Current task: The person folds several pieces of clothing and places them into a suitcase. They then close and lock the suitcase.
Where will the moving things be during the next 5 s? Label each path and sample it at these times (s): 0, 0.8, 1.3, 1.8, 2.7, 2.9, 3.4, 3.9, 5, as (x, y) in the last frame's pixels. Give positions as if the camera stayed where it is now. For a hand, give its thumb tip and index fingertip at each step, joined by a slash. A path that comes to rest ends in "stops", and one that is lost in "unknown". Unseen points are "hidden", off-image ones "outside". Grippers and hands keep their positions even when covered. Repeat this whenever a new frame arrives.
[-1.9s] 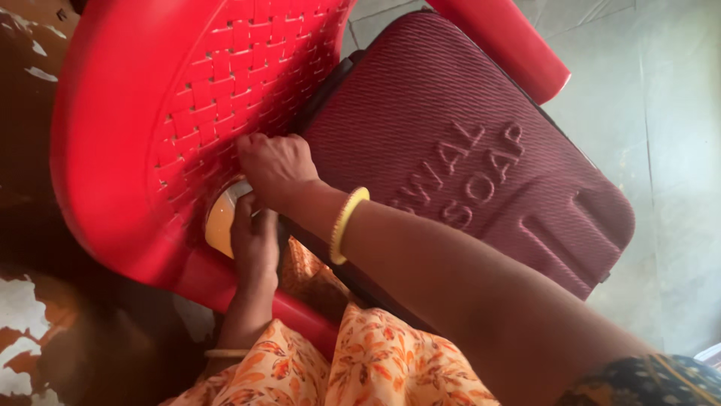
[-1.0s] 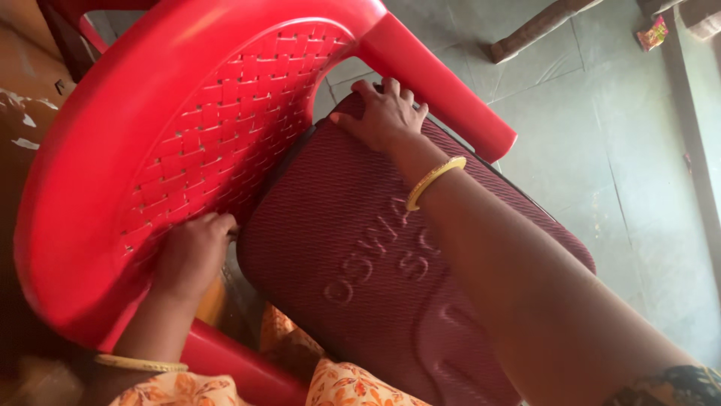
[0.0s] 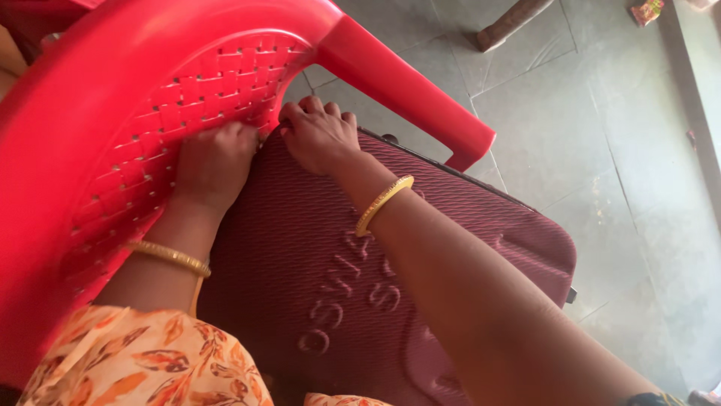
left hand: (248, 139)/(245, 145) (279, 179)/(262, 148) (368, 302)/(359, 253) (414, 378)/(412, 335) (425, 363)/(427, 326) (428, 354)/(434, 317) (351, 305)/(328, 258) (419, 283)/(414, 240) (309, 214)/(283, 172)
right hand: (283, 132)/(284, 114) (325, 186)/(346, 137) (393, 292)/(421, 244) (430, 368)/(454, 321) (425, 382)/(451, 337) (428, 380)/(452, 336) (471, 337)/(511, 300) (450, 309)/(493, 271) (505, 268)/(543, 243)

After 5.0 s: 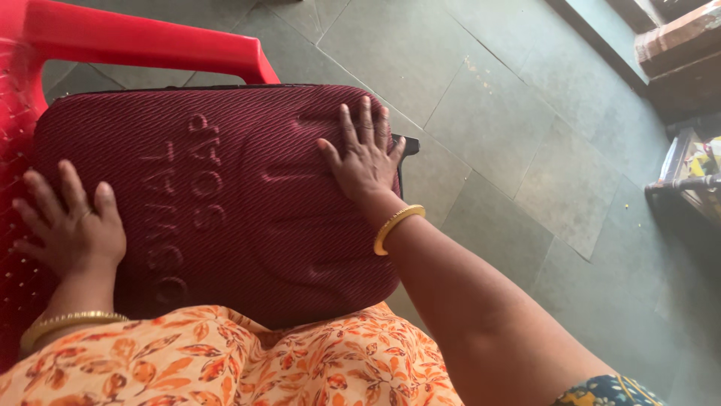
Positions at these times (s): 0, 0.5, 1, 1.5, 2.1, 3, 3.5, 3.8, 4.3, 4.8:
left hand: (107, 186)/(64, 165) (116, 235)/(66, 222) (187, 236)/(136, 216) (292, 252)/(260, 221) (245, 246)/(212, 211) (263, 166)/(252, 129) (247, 133)/(237, 103) (244, 127)/(233, 97) (232, 123)/(217, 94) (182, 138)/(152, 111)
right hand: (318, 142)/(344, 106) (351, 168)/(378, 133) (347, 197)/(368, 158) (302, 255)/(307, 206) (304, 242)/(303, 189) (268, 178)/(268, 130) (251, 146)/(260, 106) (252, 138)/(257, 101) (254, 134)/(256, 100) (282, 138)/(298, 98)

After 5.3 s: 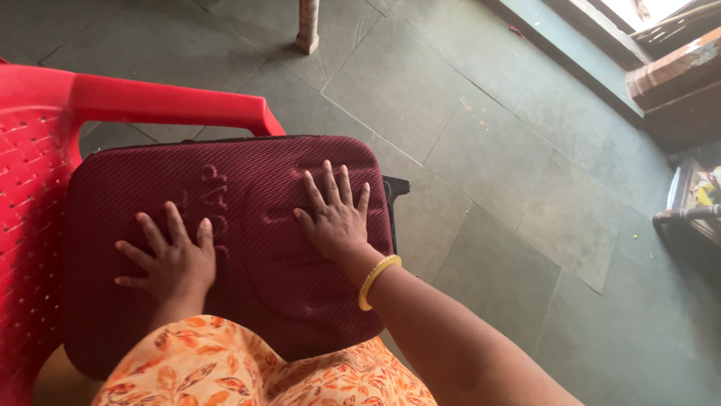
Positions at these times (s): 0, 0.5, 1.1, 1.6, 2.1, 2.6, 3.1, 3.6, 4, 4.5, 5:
maroon wheeled suitcase: (225, 248) (225, 248) (228, 248) (242, 239) (217, 294) (199, 275) (197, 251) (185, 241) (176, 258) (194, 228) (205, 236)
left hand: (208, 222)/(170, 205) (214, 302)/(158, 315) (232, 324)/(199, 338) (225, 339)/(246, 325) (170, 348)/(206, 318) (165, 285)/(196, 265) (166, 262)/(127, 243) (166, 238)/(136, 216) (163, 261)/(138, 237) (158, 228)/(136, 208) (182, 257)/(73, 240)
right hand: (295, 211)/(307, 172) (299, 271)/(303, 226) (305, 312)/(298, 267) (326, 331)/(316, 273) (307, 360)/(281, 324) (260, 242)/(256, 210) (256, 218)/(256, 192) (255, 197)/(242, 165) (253, 210)/(229, 184) (235, 181)/(202, 145) (275, 194)/(272, 116)

